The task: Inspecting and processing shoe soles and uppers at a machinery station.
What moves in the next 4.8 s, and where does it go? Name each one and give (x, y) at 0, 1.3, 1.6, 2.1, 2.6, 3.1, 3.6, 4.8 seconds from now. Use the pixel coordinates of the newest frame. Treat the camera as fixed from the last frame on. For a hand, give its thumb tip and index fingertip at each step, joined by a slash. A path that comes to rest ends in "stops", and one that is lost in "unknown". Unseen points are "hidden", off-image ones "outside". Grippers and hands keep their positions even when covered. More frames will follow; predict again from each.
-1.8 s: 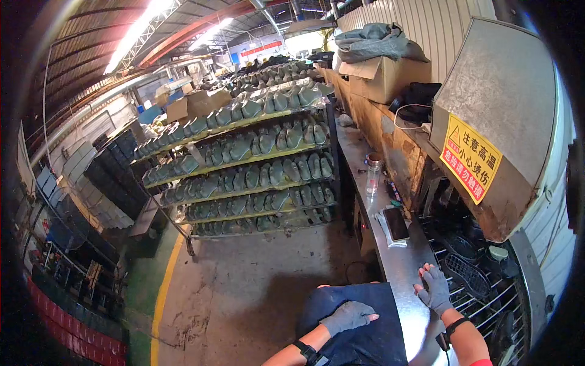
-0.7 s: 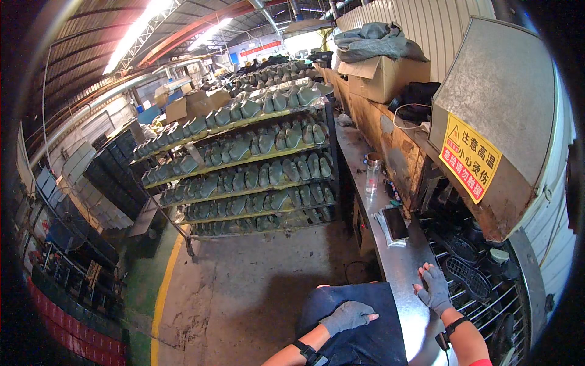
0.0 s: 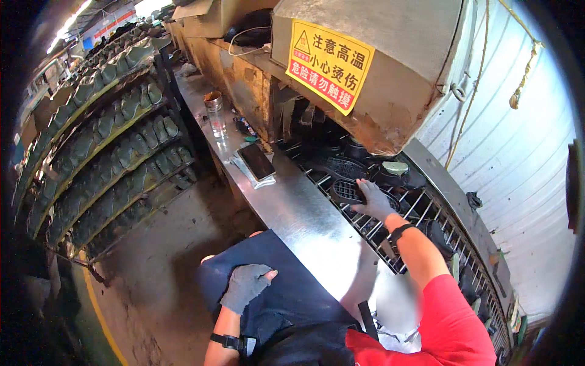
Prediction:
black rubber shoe sole: (355, 192) (270, 285) (277, 283) (274, 312) (260, 288) (216, 261) (220, 254) (245, 266)
black leather shoe upper on last: (399, 176) (390, 196) (399, 205) (299, 273) (286, 283) (263, 288) (255, 297) (249, 316)
left hand: (275, 273)/(270, 274) (258, 284)/(260, 282) (268, 282)/(268, 277) (271, 251)/(244, 227) (252, 237)/(253, 223) (191, 246)/(214, 224) (195, 251)/(231, 226) (226, 315)/(244, 270)
right hand: (354, 208)/(360, 181) (407, 220)/(396, 218) (405, 204)/(404, 198) (350, 283)/(334, 259) (311, 269)/(292, 284) (294, 258)/(268, 276) (291, 273)/(269, 285) (292, 298)/(270, 280)

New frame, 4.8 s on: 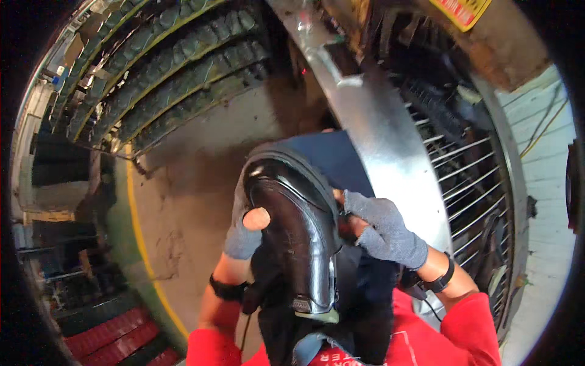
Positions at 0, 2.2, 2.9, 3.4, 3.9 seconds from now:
black rubber shoe sole: (306, 165) (308, 205) (325, 205) (315, 203) (313, 152)
black leather shoe upper on last: (297, 229) hidden (312, 159) (302, 153) (371, 173)
left hand: (264, 219)/(305, 168) (300, 183)/(285, 148) (306, 189)/(294, 160) (298, 207)/(288, 149) (379, 276)/(426, 253)
right hand: (350, 222)/(333, 191) (316, 164)/(313, 147) (321, 185)/(323, 160) (314, 177)/(304, 143) (417, 193)/(395, 191)

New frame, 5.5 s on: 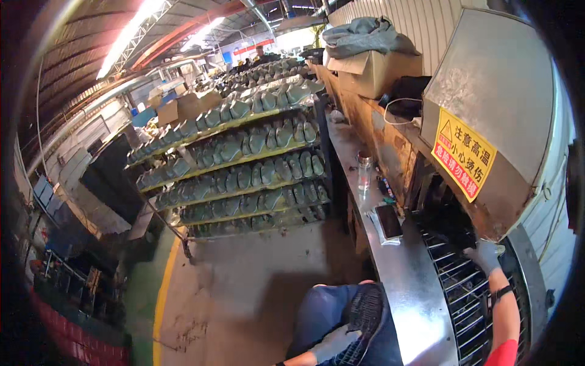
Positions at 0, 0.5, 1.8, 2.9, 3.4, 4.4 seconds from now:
black rubber shoe sole: (363, 320) (351, 326) (346, 319) (362, 272) (339, 286) (375, 298)
black leather shoe upper on last: (487, 249) (483, 287) (380, 324) (365, 327) (337, 328) (380, 339)
left hand: (366, 332)/(367, 327) (352, 330)/(354, 328) (361, 283)/(357, 271) (334, 270)/(365, 263) (331, 329)/(318, 273) (382, 337)/(385, 298)
right hand: (468, 255)/(476, 240) (482, 317)/(478, 304) (399, 320)/(377, 329) (390, 315)/(364, 321) (359, 323)/(351, 337) (375, 330)/(376, 285)

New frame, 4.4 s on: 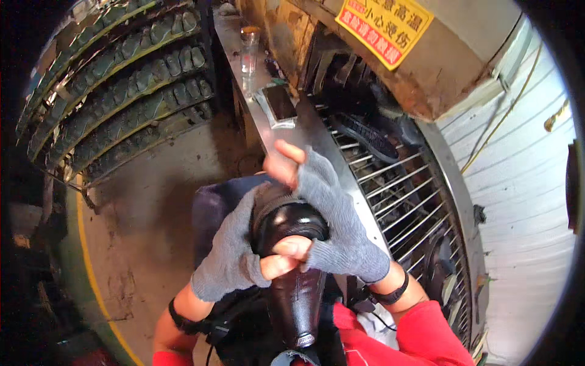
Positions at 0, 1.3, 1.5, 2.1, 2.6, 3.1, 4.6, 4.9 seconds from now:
black rubber shoe sole: (279, 197) (297, 196) (257, 235) (259, 245) (258, 220) (255, 210) hidden hidden
black leather shoe upper on last: (294, 265) (321, 233) (289, 233) (256, 202) (258, 210) (259, 210) (439, 253) (439, 253)
left hand: (296, 259)/(289, 195) (283, 267)/(273, 198) (247, 276)/(267, 264) (263, 259)/(246, 222) (260, 238)/(247, 209) (252, 223)/(241, 191) (265, 247)/(262, 237) (264, 247)/(261, 237)
right hand: (282, 250)/(268, 175) (327, 254)/(310, 205) (277, 204)/(271, 183) (277, 244)/(269, 217) (270, 232)/(273, 212) (264, 202)/(258, 181) (385, 211)/(392, 200) (374, 197)/(378, 182)

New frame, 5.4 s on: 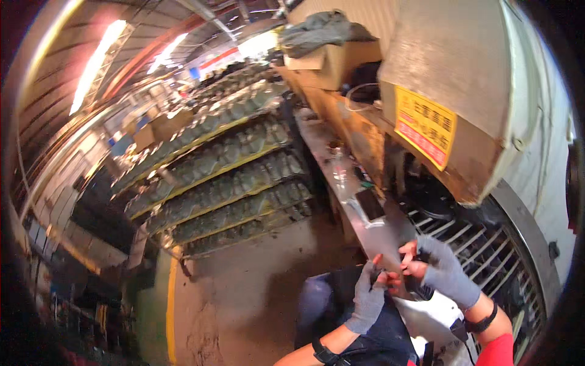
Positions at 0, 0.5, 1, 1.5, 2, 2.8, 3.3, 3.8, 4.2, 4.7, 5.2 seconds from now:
black rubber shoe sole: (409, 279) (382, 277) (362, 307) (358, 306) (363, 307) (372, 274) (356, 317) (330, 262) (337, 264) (347, 267) (314, 299)
black leather shoe upper on last: (483, 213) (483, 213) (483, 213) (477, 227) (487, 256) (358, 309) (398, 296) (357, 313) (359, 311) (355, 311) (317, 339)
left hand: (388, 276)/(376, 254) (363, 299)/(368, 297) (351, 314)/(355, 307) (351, 320)/(353, 312) (354, 315)/(355, 308) (327, 273)/(346, 255) (361, 267)/(357, 255) (306, 253)/(337, 242) (312, 258)/(345, 247) (318, 276)/(350, 260) (278, 328)/(282, 277)
right hand: (412, 267)/(410, 253) (405, 306)/(409, 281) (434, 231)/(437, 204) (475, 237)/(471, 224) (486, 254)/(484, 255) (395, 297)/(378, 299) (418, 284)/(401, 294) (382, 298)/(357, 311) (384, 297)/(360, 309) (384, 303)/(364, 311) (349, 323)/(360, 321)

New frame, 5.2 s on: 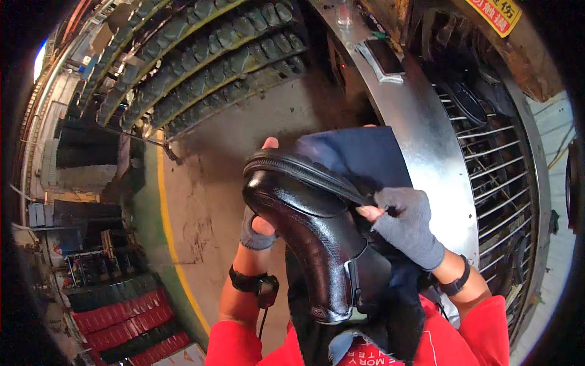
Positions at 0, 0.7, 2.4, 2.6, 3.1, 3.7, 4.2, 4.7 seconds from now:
black rubber shoe sole: (311, 171) (393, 143) (370, 202) (356, 189) (370, 249) (366, 182) (360, 178) (370, 145)
black leather shoe upper on last: (315, 242) (399, 222) (388, 180) (381, 175) (351, 168) (356, 134) (352, 135) (427, 170)
left hand: (257, 223)/(264, 139) (395, 222)/(395, 138) (351, 227)/(367, 198) (329, 203)/(335, 177) (352, 256)/(355, 215) (357, 174)/(345, 147) (351, 176)/(341, 142) (437, 265)/(466, 254)
right hand: (360, 214)/(374, 211) (424, 172)/(435, 74) (407, 175)/(390, 144) (379, 155)/(375, 135) (389, 247)/(382, 214) (373, 176)/(374, 150) (365, 163)/(356, 132) (482, 171)/(441, 187)

